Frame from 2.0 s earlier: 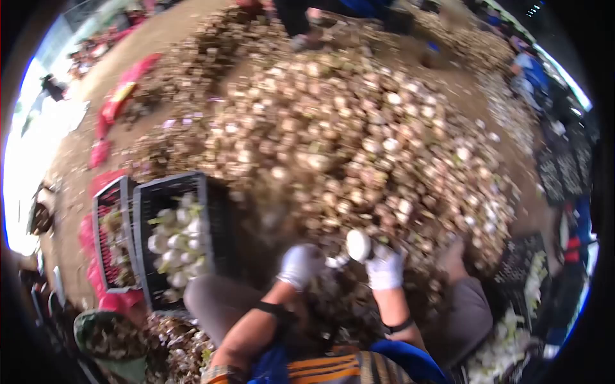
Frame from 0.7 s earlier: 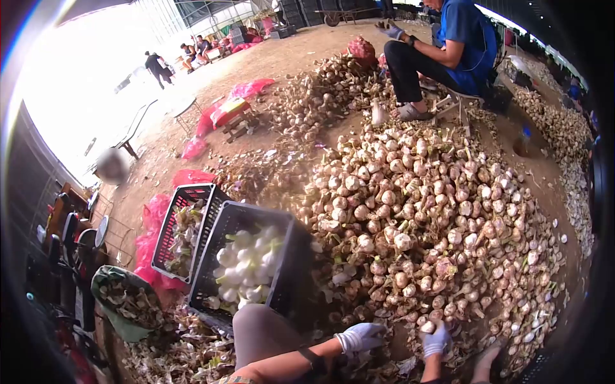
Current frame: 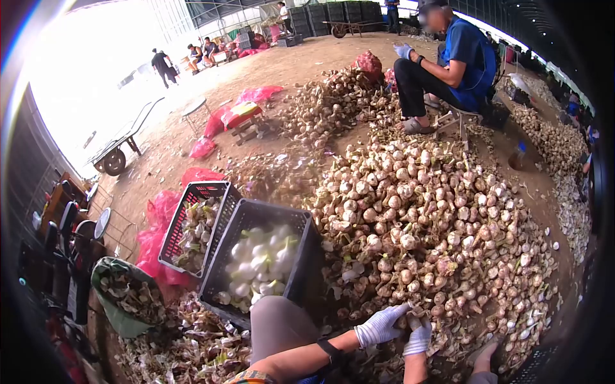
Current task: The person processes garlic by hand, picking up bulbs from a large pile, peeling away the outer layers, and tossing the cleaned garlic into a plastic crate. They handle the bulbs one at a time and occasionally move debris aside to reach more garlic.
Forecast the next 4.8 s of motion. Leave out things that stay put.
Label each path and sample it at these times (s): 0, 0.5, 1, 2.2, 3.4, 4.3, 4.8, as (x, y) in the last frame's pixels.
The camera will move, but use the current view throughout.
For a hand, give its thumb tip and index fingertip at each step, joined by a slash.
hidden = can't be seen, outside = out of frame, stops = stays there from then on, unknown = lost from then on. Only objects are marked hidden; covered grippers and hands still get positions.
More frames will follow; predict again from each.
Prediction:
garlic bulb with green stem: (407, 318) (401, 313) (401, 313) (397, 314) (409, 329) (420, 320) (409, 323)
left hand: (400, 332)/(410, 305) (400, 316)/(401, 297) (398, 317)/(400, 304) (395, 309)/(401, 310) (403, 325)/(405, 323) (387, 343)/(392, 338) (405, 324)/(405, 319)
right hand: (410, 314)/(414, 308) (408, 319)/(413, 305) (408, 320)/(410, 311) (448, 306)/(446, 293) (421, 323)/(422, 318) (436, 319)/(435, 317) (421, 324)/(421, 318)

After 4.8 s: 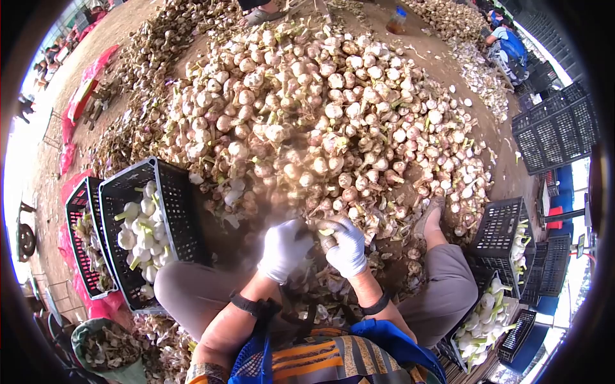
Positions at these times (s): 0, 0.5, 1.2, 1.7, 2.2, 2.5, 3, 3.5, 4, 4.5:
garlic bulb with green stem: (311, 233) (316, 219) (320, 225) (305, 236) (286, 252) (294, 251) (306, 252) (316, 262) stops
garlic bulb with thin stem: hidden hidden hidden hidden (358, 210) (355, 219) (319, 227) (331, 237) (339, 246) (330, 234)
left hand: (308, 236)/(306, 229) (308, 222)/(309, 229) (310, 232)/(314, 235) (280, 217)/(284, 215) (294, 241)/(299, 237) (303, 240)/(306, 236) (319, 238)/(319, 217) (330, 255)/(333, 225) (343, 260)/(339, 229) (330, 241)/(329, 224)
right hand: (327, 229)/(322, 225) (328, 233)/(325, 223) (337, 225)/(338, 222) (332, 233)/(325, 229) (353, 219)/(361, 200) (343, 226)/(351, 215) (344, 231)/(350, 213) (348, 235)/(344, 228) (351, 235)/(350, 222) (373, 231)/(360, 217)

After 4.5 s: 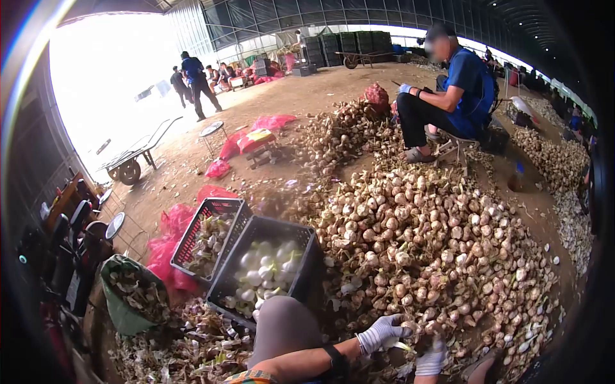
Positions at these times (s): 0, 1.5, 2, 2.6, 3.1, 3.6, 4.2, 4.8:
garlic bulb with green stem: (392, 342) (399, 353) (399, 353) (397, 348) (396, 344) (405, 347) (398, 345) (397, 344)
left hand: (410, 331)/(413, 323) (410, 349)/(417, 330) (402, 349)/(420, 333) (413, 349)/(418, 332) (408, 338)/(413, 327) (418, 338)/(420, 327) (409, 336)/(412, 327) (412, 338)/(418, 329)
right hand: (439, 336)/(434, 327) (436, 336)/(431, 324) (433, 347)/(437, 333) (424, 341)/(423, 338) (434, 342)/(434, 341) (435, 332)/(432, 331) (424, 338)/(427, 330) (426, 344)/(425, 337)

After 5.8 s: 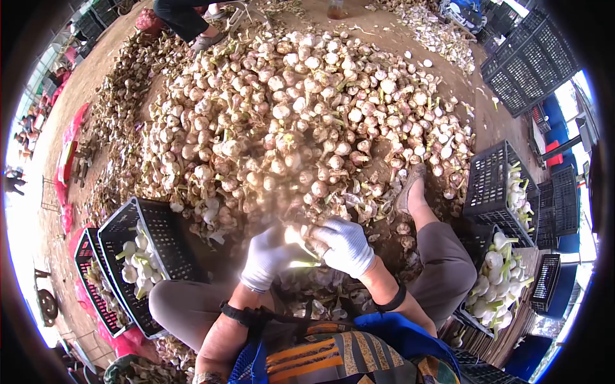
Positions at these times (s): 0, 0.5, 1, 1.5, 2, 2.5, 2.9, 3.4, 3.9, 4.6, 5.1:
garlic bulb with green stem: (286, 264) (283, 273) (288, 255) (282, 260) (288, 263) (291, 259) (294, 255) (430, 213) (512, 174) hidden hidden
garlic bulb with thin stem: (295, 234) (303, 244) (291, 227) (298, 231) (312, 244) (317, 211) (304, 230) (423, 198) (502, 169) hidden hidden
left hand: (296, 250)/(294, 233) (296, 262)/(300, 248) (294, 242)/(293, 226) (286, 233)/(293, 218) (301, 238)/(306, 230) (310, 289)/(305, 284) (295, 223)/(301, 210) (305, 219)/(306, 206) (296, 210)/(311, 213) (273, 224)/(275, 214) (276, 230)/(278, 221)
right hand: (313, 240)/(313, 232) (317, 239)/(312, 225) (322, 232)/(325, 223) (314, 233)/(310, 228) (321, 233)/(323, 231) (334, 216)/(330, 207) (318, 234)/(317, 232) (319, 232)/(322, 207) (511, 190)/(510, 178) (313, 212)/(321, 205) (314, 211)/(322, 203)

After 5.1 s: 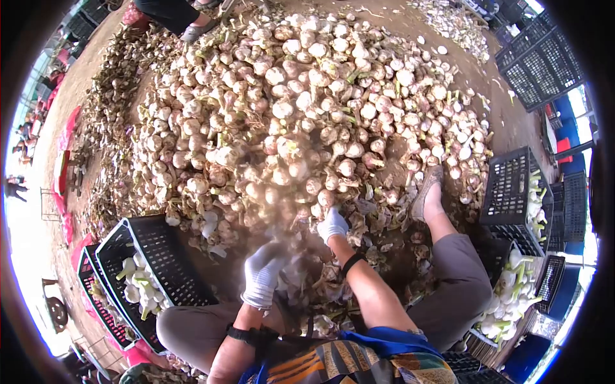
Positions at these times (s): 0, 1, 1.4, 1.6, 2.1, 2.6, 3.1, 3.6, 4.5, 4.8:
garlic bulb with thick green stem: (321, 212) (315, 264) (312, 269) (299, 279) (297, 280) (281, 260) (295, 267) (308, 281) (292, 284) (294, 281)
garlic bulb with green stem: hidden hidden hidden hidden hidden hidden hidden hidden (355, 204) (351, 187)
left hand: (281, 259)/(284, 249) (312, 285)/(311, 265) (316, 284)/(315, 265) (280, 277)/(287, 256) (285, 274)/(290, 259) (280, 268)/(279, 245) (272, 258)/(294, 256) (285, 266)/(275, 252) (292, 275)/(299, 269) (301, 263)/(304, 252)
right hand: (323, 223)/(331, 212) (323, 256)/(320, 241) (326, 263)/(323, 244) (318, 280)/(315, 268) (317, 281)/(308, 257) (304, 278)/(307, 277) (314, 259)/(308, 243) (326, 264)/(323, 256) (349, 204)/(349, 204) (347, 185)/(346, 183)

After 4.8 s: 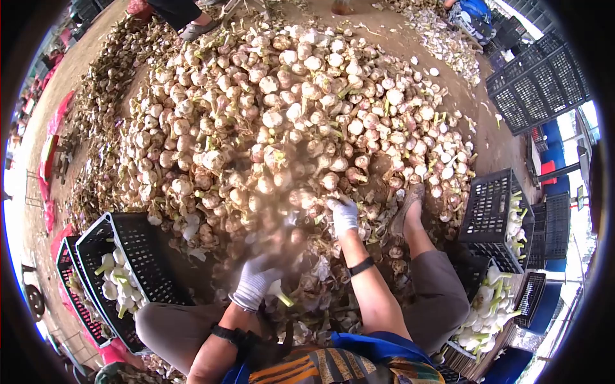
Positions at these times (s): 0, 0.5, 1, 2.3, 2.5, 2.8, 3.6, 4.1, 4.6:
garlic bulb with thick green stem: (274, 288) (273, 296) hidden (272, 309) (271, 301) (266, 299) (275, 307) (261, 271) (523, 223)
garlic bulb with green stem: (333, 200) (289, 258) (292, 275) (283, 273) (275, 273) (290, 286) (289, 265) (299, 300) (518, 217)
left hand: (282, 271)/(284, 261) (285, 275)/(275, 254) (280, 287)/(284, 272) (279, 285)/(285, 276) (274, 279)/(278, 269) (269, 277)/(266, 261) (287, 278)/(289, 275) (250, 251)/(255, 247) (314, 285)/(309, 287)
right hand: (330, 197)/(329, 195) (308, 245)/(303, 241) (301, 255)/(294, 251) (300, 262)/(292, 243) (322, 250)/(323, 236) (306, 274)/(300, 265) (304, 256)/(305, 252) (307, 295)/(301, 265) (515, 223)/(517, 216)

